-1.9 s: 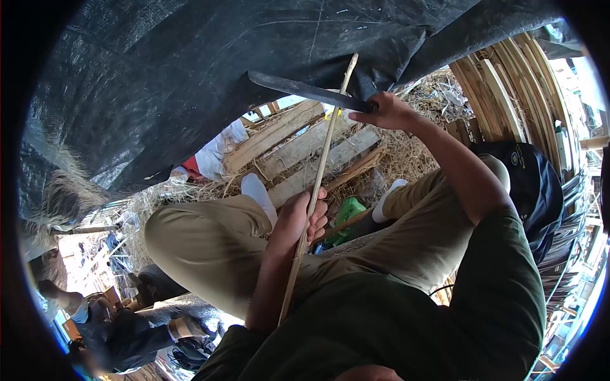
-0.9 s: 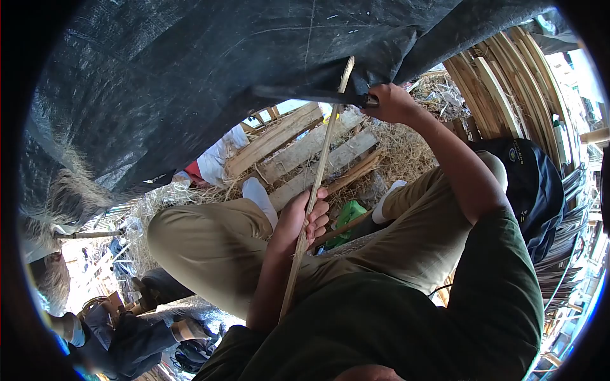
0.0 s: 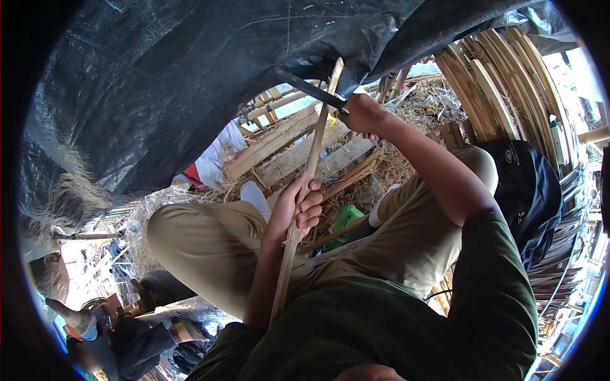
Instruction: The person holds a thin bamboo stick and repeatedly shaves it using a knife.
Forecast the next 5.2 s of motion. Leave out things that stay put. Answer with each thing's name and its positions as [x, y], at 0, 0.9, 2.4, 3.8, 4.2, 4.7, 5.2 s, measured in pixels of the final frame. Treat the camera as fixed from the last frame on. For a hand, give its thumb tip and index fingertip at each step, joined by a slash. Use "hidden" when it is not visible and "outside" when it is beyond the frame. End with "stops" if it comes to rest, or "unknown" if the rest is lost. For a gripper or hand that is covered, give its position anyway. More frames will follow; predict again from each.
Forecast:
thin bamboo stick: [303, 190] [314, 198] [322, 211] [313, 206] [310, 184] [313, 181] [316, 191]
long-bladed knife: [322, 95] [313, 139] [342, 173] [321, 167] [313, 149] [319, 143] [325, 149]
black plastic tarp: [195, 70] [195, 70] [195, 70] [173, 60] [174, 46] [175, 43] [183, 61]
left hand: [303, 173]/[314, 189] [318, 162]/[339, 160] [342, 182]/[354, 171] [326, 184]/[337, 170] [322, 171]/[333, 159] [326, 164]/[339, 152] [325, 166]/[343, 160]
right hand: [342, 116]/[354, 117] [328, 166]/[338, 166] [509, 127]/[472, 100] [285, 14]/outside [282, 3]/outside [283, 4]/outside [326, 189]/[358, 199]

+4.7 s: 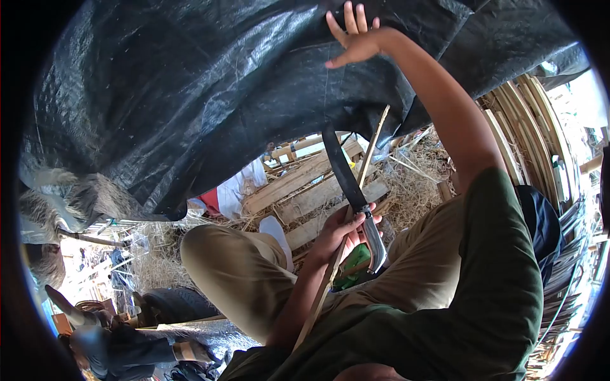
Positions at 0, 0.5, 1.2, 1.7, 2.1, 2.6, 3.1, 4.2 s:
thin bamboo stick: [347, 229] [347, 237] [354, 253] [358, 264] [345, 259] [332, 248] [336, 241] [342, 236]
long-bladed knife: [355, 195] [359, 201] [368, 206] [367, 172] [361, 155] [347, 160] [336, 181] [336, 192]
black plastic tarp: [227, 78] [254, 113] stops
left hand: [360, 214]/[370, 204] [358, 216]/[372, 211] [349, 237]/[370, 247] [356, 253]/[365, 264] [340, 249]/[351, 263] [326, 244]/[334, 257] [327, 243]/[343, 248] [337, 242]/[348, 243]
right hand: [328, 56]/[332, 20] [360, 237]/[382, 245] [379, 224]/[388, 238] [397, 187]/[395, 182] [384, 166]/[397, 164] [366, 175]/[379, 163] [364, 194]/[362, 178] [364, 202]/[359, 190]

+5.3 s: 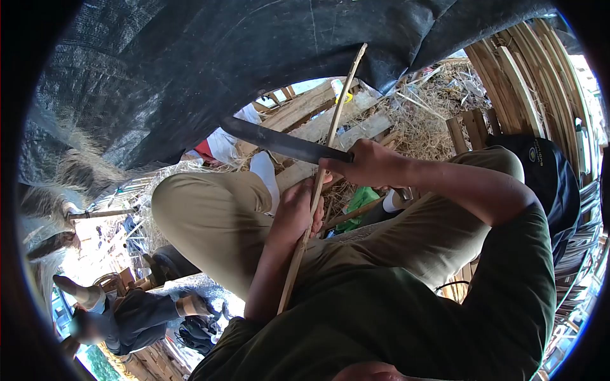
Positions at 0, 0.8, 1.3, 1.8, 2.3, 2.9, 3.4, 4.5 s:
thin bamboo stick: [320, 177] [324, 178] [324, 172] [324, 174] [323, 176] [320, 176] [322, 167] [319, 162]
long-bladed knife: [303, 150] [319, 153] [390, 71] [359, 104] [341, 106] [340, 87] [322, 115] [340, 84]
left hand: [315, 182]/[330, 178] [321, 175]/[331, 187] [322, 176]/[337, 173] [319, 180]/[335, 176] [317, 179]/[334, 177] [309, 179]/[326, 181] [311, 172]/[328, 175] [306, 176]/[315, 194]
right hand: [323, 164]/[356, 180] [344, 167]/[387, 200] [400, 91]/[430, 138] [404, 130]/[426, 115] [374, 112]/[400, 115] [368, 106]/[365, 84] [358, 128]/[360, 111] [368, 102]/[368, 90]

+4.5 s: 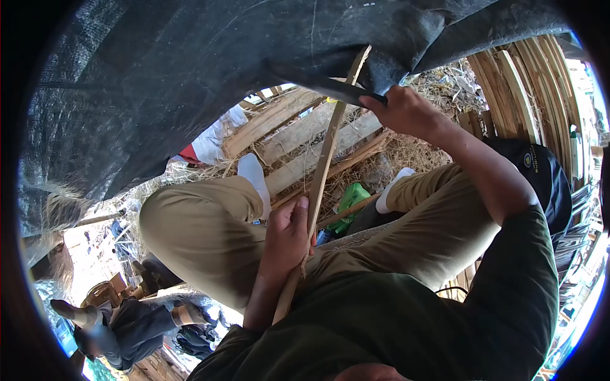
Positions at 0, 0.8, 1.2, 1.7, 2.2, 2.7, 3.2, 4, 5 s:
thin bamboo stick: [318, 184] [321, 180] [325, 178] [324, 178] [323, 179] [322, 183] [319, 199] [322, 209] [321, 206]
long-bladed knife: [338, 90] [326, 112] [313, 127] [334, 99] [333, 104] [320, 138] [296, 182] [303, 189] [404, 115]
left hand: [306, 200]/[315, 218] [307, 196]/[321, 201] [308, 197]/[330, 191] unknown
right hand: [369, 112]/[369, 98] [366, 130]/[362, 112] [354, 142]/[364, 124] [364, 114]/[365, 96] [367, 124]/[363, 108] [355, 151]/[354, 131] [349, 178]/[341, 163] [326, 214]/[363, 208] [412, 123]/[426, 186]

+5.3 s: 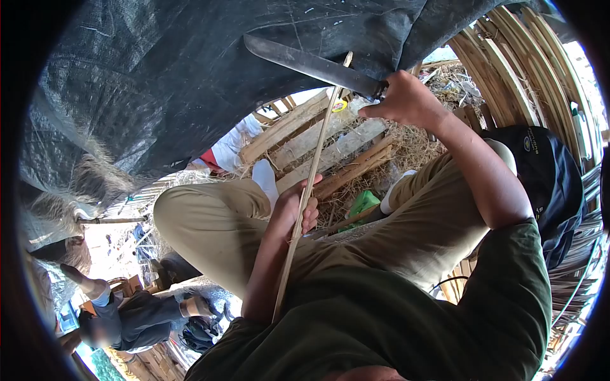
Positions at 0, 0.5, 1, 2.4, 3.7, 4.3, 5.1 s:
thin bamboo stick: [310, 186] [302, 200] [295, 216] [289, 207] [312, 208] [309, 198] [306, 196]
long-bladed knife: [332, 72] [327, 86] [329, 88] [331, 88] [335, 128] [310, 142] [303, 145]
left hand: [305, 183]/[320, 180] [290, 212]/[314, 226] [289, 227]/[303, 227] [296, 166]/[305, 173] [312, 184]/[320, 193] [305, 177]/[316, 191] [307, 173]/[316, 182]
right hand: [360, 105]/[389, 101] [354, 103]/[355, 100] [357, 104]/[371, 102] [355, 100]/[375, 103] [349, 135]/[371, 138] [331, 143]/[357, 150] [325, 148]/[355, 151]

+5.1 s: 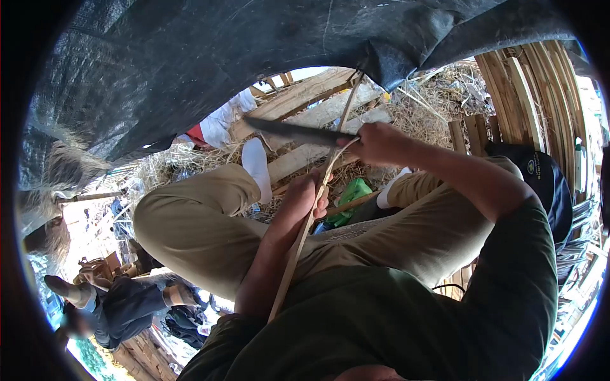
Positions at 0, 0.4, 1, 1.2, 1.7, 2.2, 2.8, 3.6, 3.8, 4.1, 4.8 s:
thin bamboo stick: [317, 196] [315, 195] [312, 192] [314, 191] [317, 199] [317, 196] [318, 197] [313, 187] stops
long-bladed knife: [316, 136] [322, 128] [316, 140] [311, 152] [314, 164] [305, 130] [337, 97] [322, 115] [324, 115] [317, 117] [343, 86]
left hand: [321, 171]/[329, 181] [322, 170]/[329, 178] [318, 177]/[330, 176] [320, 173]/[328, 181] [322, 177]/[336, 185] [323, 176]/[336, 175] [328, 179]/[339, 179] [318, 181]/[323, 187] [317, 180]/[324, 188] [311, 177]/[317, 189] [315, 181]/[322, 189]
right hand: [344, 143]/[373, 150] [346, 137]/[373, 147] [342, 164]/[362, 157] [330, 172]/[364, 181] [329, 165]/[360, 185] [341, 135]/[378, 160] [357, 109]/[382, 119] [347, 127]/[374, 134] [351, 119]/[378, 128] [344, 127]/[371, 133] [358, 99]/[385, 112]

